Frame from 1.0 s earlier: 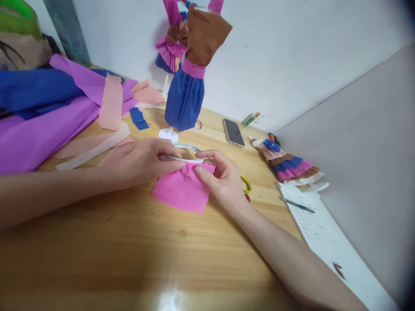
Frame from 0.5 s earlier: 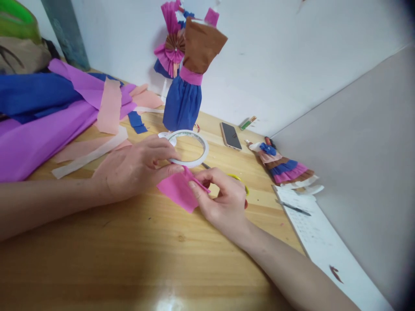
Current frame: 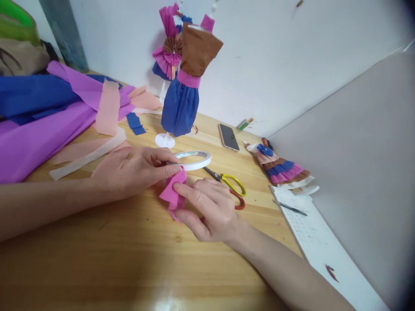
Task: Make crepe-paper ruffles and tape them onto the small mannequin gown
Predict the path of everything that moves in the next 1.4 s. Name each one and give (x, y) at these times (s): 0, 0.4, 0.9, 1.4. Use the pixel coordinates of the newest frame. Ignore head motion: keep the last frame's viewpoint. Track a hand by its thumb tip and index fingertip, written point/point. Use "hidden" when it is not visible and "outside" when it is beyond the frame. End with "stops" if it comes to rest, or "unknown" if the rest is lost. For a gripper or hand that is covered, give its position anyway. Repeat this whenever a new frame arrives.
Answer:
pink crepe paper piece: (174, 192) (178, 193) (182, 194) (181, 187)
right hand: (176, 212)/(173, 190) (190, 199)/(179, 188) (188, 177)/(192, 170) (192, 169)/(198, 167)

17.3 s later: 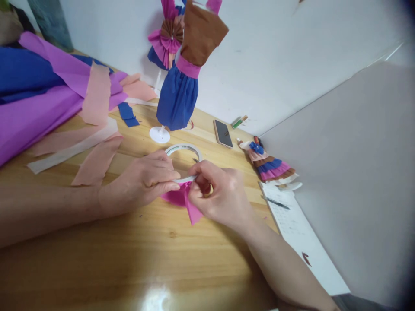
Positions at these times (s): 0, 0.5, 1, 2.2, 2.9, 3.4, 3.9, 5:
pink crepe paper piece: (184, 199) (183, 190) (182, 190) hidden (192, 227) (195, 224) (195, 233) (190, 208)
white tape roll: (182, 163) (182, 157) (179, 158) hidden (200, 178) (196, 166) (200, 178) (191, 164)
scissors with yellow and red handles: (213, 187) (213, 187) (213, 187) (213, 187) (227, 181) (239, 181) (236, 169) (221, 166)
white tape backing strip: hidden hidden hidden (213, 157) (192, 149) (196, 137) (199, 146) (195, 147)
left hand: (178, 179)/(164, 193) (178, 169)/(166, 185) (176, 170)/(162, 186) unknown
right hand: (198, 185)/(189, 182) (194, 173)/(192, 172) (192, 172)/(191, 180) (222, 151)/(225, 152) (225, 185)/(210, 166) (242, 193)/(212, 179) (239, 176)/(203, 178) (221, 174)/(219, 163)

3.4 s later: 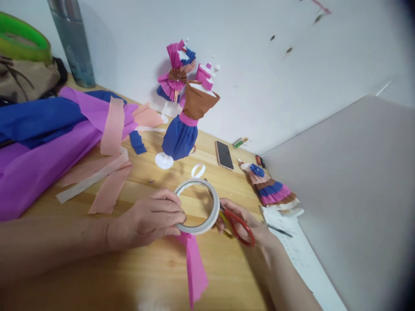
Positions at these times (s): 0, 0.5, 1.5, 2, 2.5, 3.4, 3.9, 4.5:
pink crepe paper piece: (193, 263) (193, 271) (190, 243) (191, 213) (194, 217) (190, 224) (191, 222) (191, 226)
white tape roll: (196, 206) (199, 215) (192, 198) (175, 186) (178, 190) (179, 193) stops
scissors with yellow and red handles: (232, 223) (229, 213) (222, 193) (214, 183) stops
white tape backing strip: (198, 170) (200, 178) stops
left hand: (186, 232)/(183, 232) (190, 243)/(186, 237) (183, 217)/(182, 223) (183, 196)/(170, 209) (179, 199)/(168, 213) (181, 204)/(166, 218) (182, 204)/(166, 217) (184, 206)/(166, 219)
right hand: (238, 228)/(213, 207) (234, 214)/(204, 207) (222, 200)/(220, 188) (201, 225)/(203, 186) (195, 193)/(200, 196) (190, 206)/(190, 213) (195, 200)/(198, 205) (192, 201)/(199, 207)

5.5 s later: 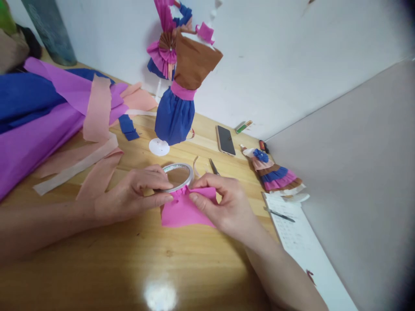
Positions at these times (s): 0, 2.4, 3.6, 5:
pink crepe paper piece: (187, 209) (188, 184) (173, 200) (170, 181)
white tape roll: (176, 177) (154, 171) (142, 179) (138, 172)
left hand: (175, 192)/(162, 206) (163, 163)/(154, 176) (157, 171)/(140, 180) (162, 156)/(136, 173)
right hand: (189, 191)/(190, 197) (205, 201)/(207, 206) (177, 235)/(189, 229) (172, 204)/(175, 200)

